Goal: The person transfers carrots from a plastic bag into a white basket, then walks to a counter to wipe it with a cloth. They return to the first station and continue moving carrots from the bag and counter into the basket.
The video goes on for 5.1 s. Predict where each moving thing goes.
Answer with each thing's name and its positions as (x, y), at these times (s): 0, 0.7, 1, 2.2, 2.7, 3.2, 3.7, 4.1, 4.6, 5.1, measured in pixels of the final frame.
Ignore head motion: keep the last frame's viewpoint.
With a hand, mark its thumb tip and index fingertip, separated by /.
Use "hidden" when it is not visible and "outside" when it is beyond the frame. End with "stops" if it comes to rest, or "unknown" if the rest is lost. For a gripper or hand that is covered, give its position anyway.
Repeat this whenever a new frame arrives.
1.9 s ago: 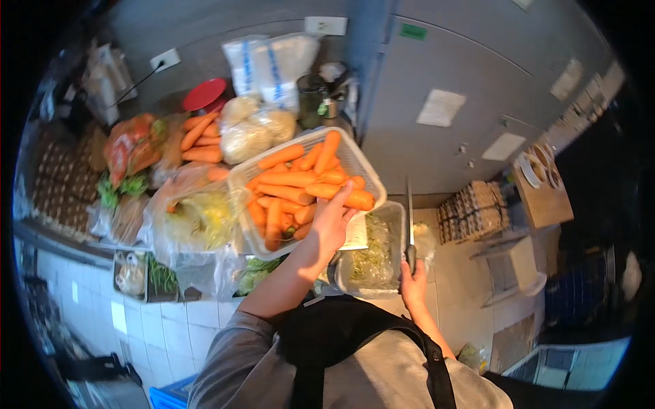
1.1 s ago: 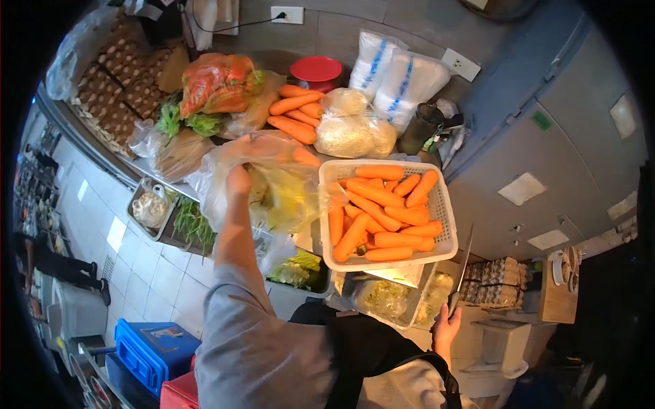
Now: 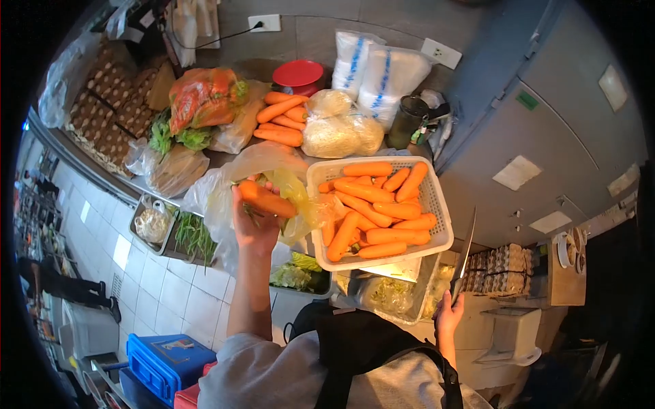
black-handled kitchen knife: (464, 258) (488, 279) (486, 286) (457, 275) (455, 274) (450, 274) (463, 277) (460, 273) (470, 277) (459, 271)
orange carrot: (266, 199) (450, 262) (451, 273) (417, 195) stops
orange carrot: hidden hidden hidden hidden hidden hidden hidden (274, 215) (258, 205) (430, 240)
left hand: (234, 189)/(254, 177) (456, 281)/(471, 253) (467, 292)/(472, 273) (263, 207)/(264, 205) (272, 178)/(271, 177) (277, 173)/(274, 171) (284, 169)/(282, 166) (268, 220)/(261, 218) (265, 203)/(243, 189) (439, 239)/(419, 227)
right hand: (448, 290)/(448, 293) (462, 316)/(465, 314) (465, 321)/(467, 320) (446, 308)/(445, 311) (442, 307)/(443, 312) (437, 305)/(437, 310) (448, 310)/(448, 313) (447, 306)/(446, 311) (453, 310)/(452, 314) (437, 314)/(443, 309)

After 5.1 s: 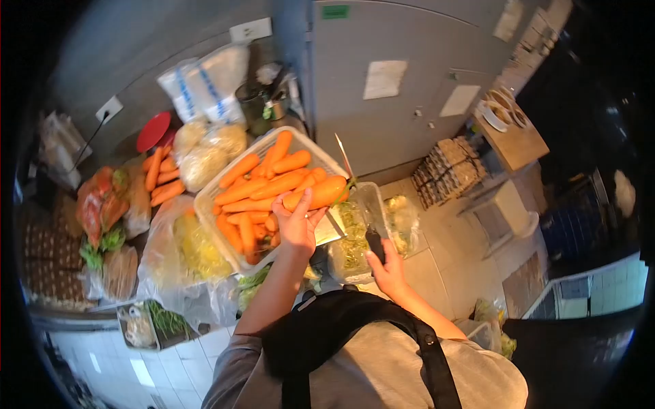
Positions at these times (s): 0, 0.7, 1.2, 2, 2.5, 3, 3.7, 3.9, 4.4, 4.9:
black-handled kitchen knife: (361, 202) (385, 215) (384, 219) (384, 213) (379, 214) (376, 208) (380, 210) (380, 212) (377, 210) (385, 215)
orange carrot: (317, 193) (327, 180) (224, 168) stops
orange carrot: hidden hidden hidden hidden hidden hidden hidden hidden (170, 239) (141, 244)
left hand: (307, 190)/(288, 191) (318, 179)/(297, 178) (201, 230)/(189, 220) (161, 243)/(165, 247) (171, 238)/(175, 245) (165, 241)/(169, 247) (161, 244)/(158, 249) (168, 241)/(164, 244) (162, 245)/(157, 242) (132, 250)/(130, 250)
right hand: (367, 254)/(373, 245) (387, 250)/(389, 253) (388, 243)/(392, 250) (386, 243)/(391, 250) (381, 243)/(384, 249) (379, 234)/(383, 240) (383, 236)/(387, 242) (383, 237)/(387, 243) (380, 237)/(385, 242) (385, 239)/(389, 245)

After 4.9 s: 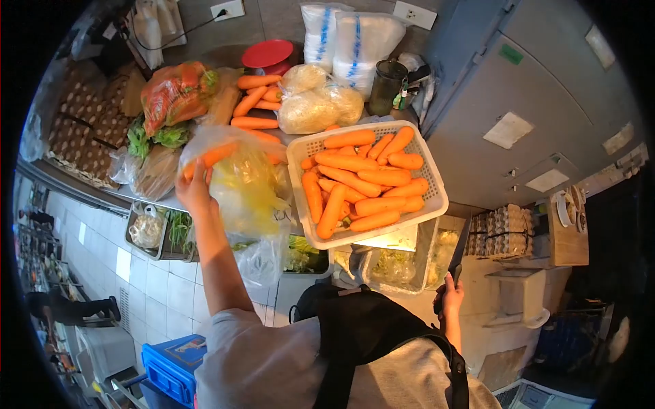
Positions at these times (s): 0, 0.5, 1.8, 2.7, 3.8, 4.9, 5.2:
black-handled kitchen knife: (458, 254) (477, 241) (457, 244) (452, 239) (458, 239) (458, 240) (455, 244)
clear and yellow plastic bag: (244, 189) (257, 205) (257, 205) (235, 196) (242, 202) (219, 175) (217, 186)
orange carrot: (210, 158) (243, 126) (370, 164) (362, 163) stops
left hand: (198, 161)/(195, 160) (221, 146)/(195, 133) (356, 161)/(350, 153) (224, 167)/(231, 164) (232, 174)/(226, 172) (207, 131)/(199, 138) (212, 162)/(205, 170)

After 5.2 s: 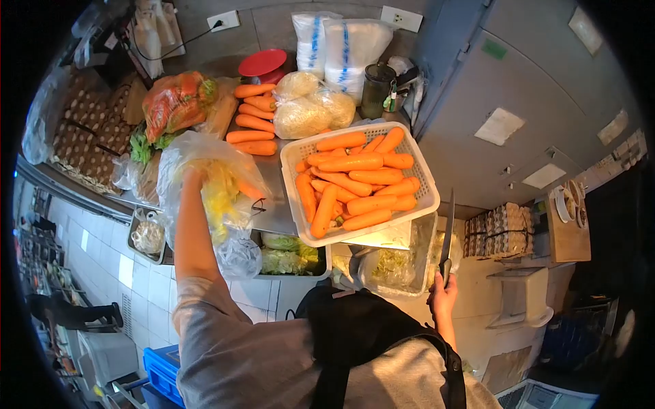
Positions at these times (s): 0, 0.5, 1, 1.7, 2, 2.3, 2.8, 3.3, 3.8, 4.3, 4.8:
black-handled kitchen knife: (448, 240) (446, 237) (448, 237) (446, 241) (456, 236) (460, 237) (460, 238) (462, 234) (450, 228) (454, 249) (446, 236)
clear and yellow plastic bag: (215, 189) (214, 194) (221, 203) (222, 207) (222, 202) (226, 203) (222, 203) (230, 205) stops
orange carrot: hidden hidden hidden (251, 197) (251, 197) (251, 197) (254, 203) (208, 139) (422, 190) (442, 206) (308, 173)
left hand: (211, 167)/(204, 175) (233, 215)/(227, 220) (196, 170)/(192, 165) (218, 224)/(205, 222) (251, 211)/(246, 211) (248, 194)/(250, 189) (244, 210)/(240, 198) (193, 150)/(189, 129) (420, 204)/(414, 185) (445, 222)/(439, 200) (323, 195)/(308, 178)
right hand: (438, 273)/(439, 279) (437, 270)/(438, 276) (438, 270)/(438, 275) (438, 270)/(438, 276) (448, 267)/(446, 272) (449, 269)/(448, 273) (449, 268)/(448, 274) (450, 265)/(450, 269) (438, 275)/(447, 267) (443, 277)/(450, 276) (438, 271)/(440, 274)

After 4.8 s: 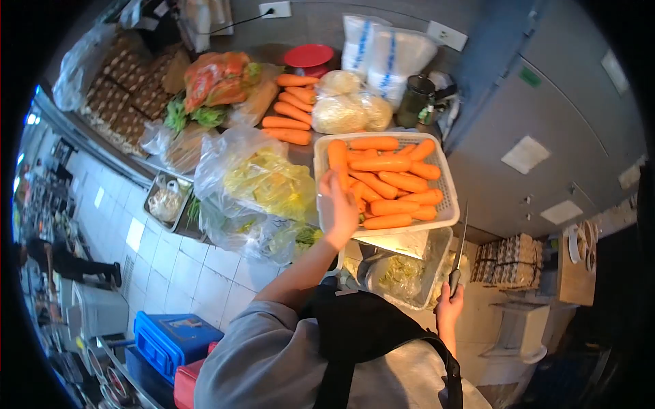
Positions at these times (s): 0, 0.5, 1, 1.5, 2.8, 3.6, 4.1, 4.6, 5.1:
black-handled kitchen knife: (460, 252) (465, 248) (464, 246) (463, 245) (475, 256) (481, 255) (497, 279) (462, 285) (462, 271)
clear and yellow plastic bag: (256, 186) (254, 184) (249, 189) (247, 185) (251, 178) (273, 202) stops
orange carrot: hidden hidden (273, 171) (278, 169) (257, 109) (357, 127) (464, 227) (452, 203) (471, 238)
left hand: (351, 189)/(340, 170) (267, 180)/(266, 179) (245, 162)/(239, 155) (280, 170)/(267, 173) (252, 119)/(250, 99) (341, 132)/(352, 104) (458, 222)/(457, 218) (446, 205)/(442, 194) (465, 237)/(465, 229)
right hand: (446, 284)/(448, 287) (451, 279)/(451, 283) (450, 277)/(449, 283) (449, 276)/(450, 283) (455, 287)/(455, 292) (454, 296)/(457, 294) (475, 300)/(484, 295) (450, 306)/(452, 307) (461, 297)/(464, 296)

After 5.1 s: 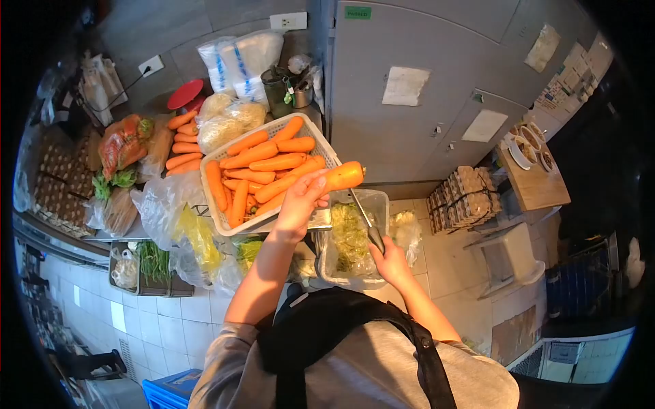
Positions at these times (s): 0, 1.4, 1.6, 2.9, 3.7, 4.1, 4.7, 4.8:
left hand: (323, 179)/(328, 174) (154, 385)/(147, 385) (144, 379)/(139, 378) (103, 373)/(104, 375) (90, 349)/(92, 353) (59, 320)/(60, 322) (58, 309)/(60, 312) (56, 306)/(58, 308)
right hand: (376, 245)/(381, 243) (301, 161)/(311, 144) (192, 165)/(200, 148) (110, 300)/(113, 297) (63, 286)/(63, 284) (69, 280)/(71, 278) (46, 266)/(46, 265) (47, 265)/(48, 264)

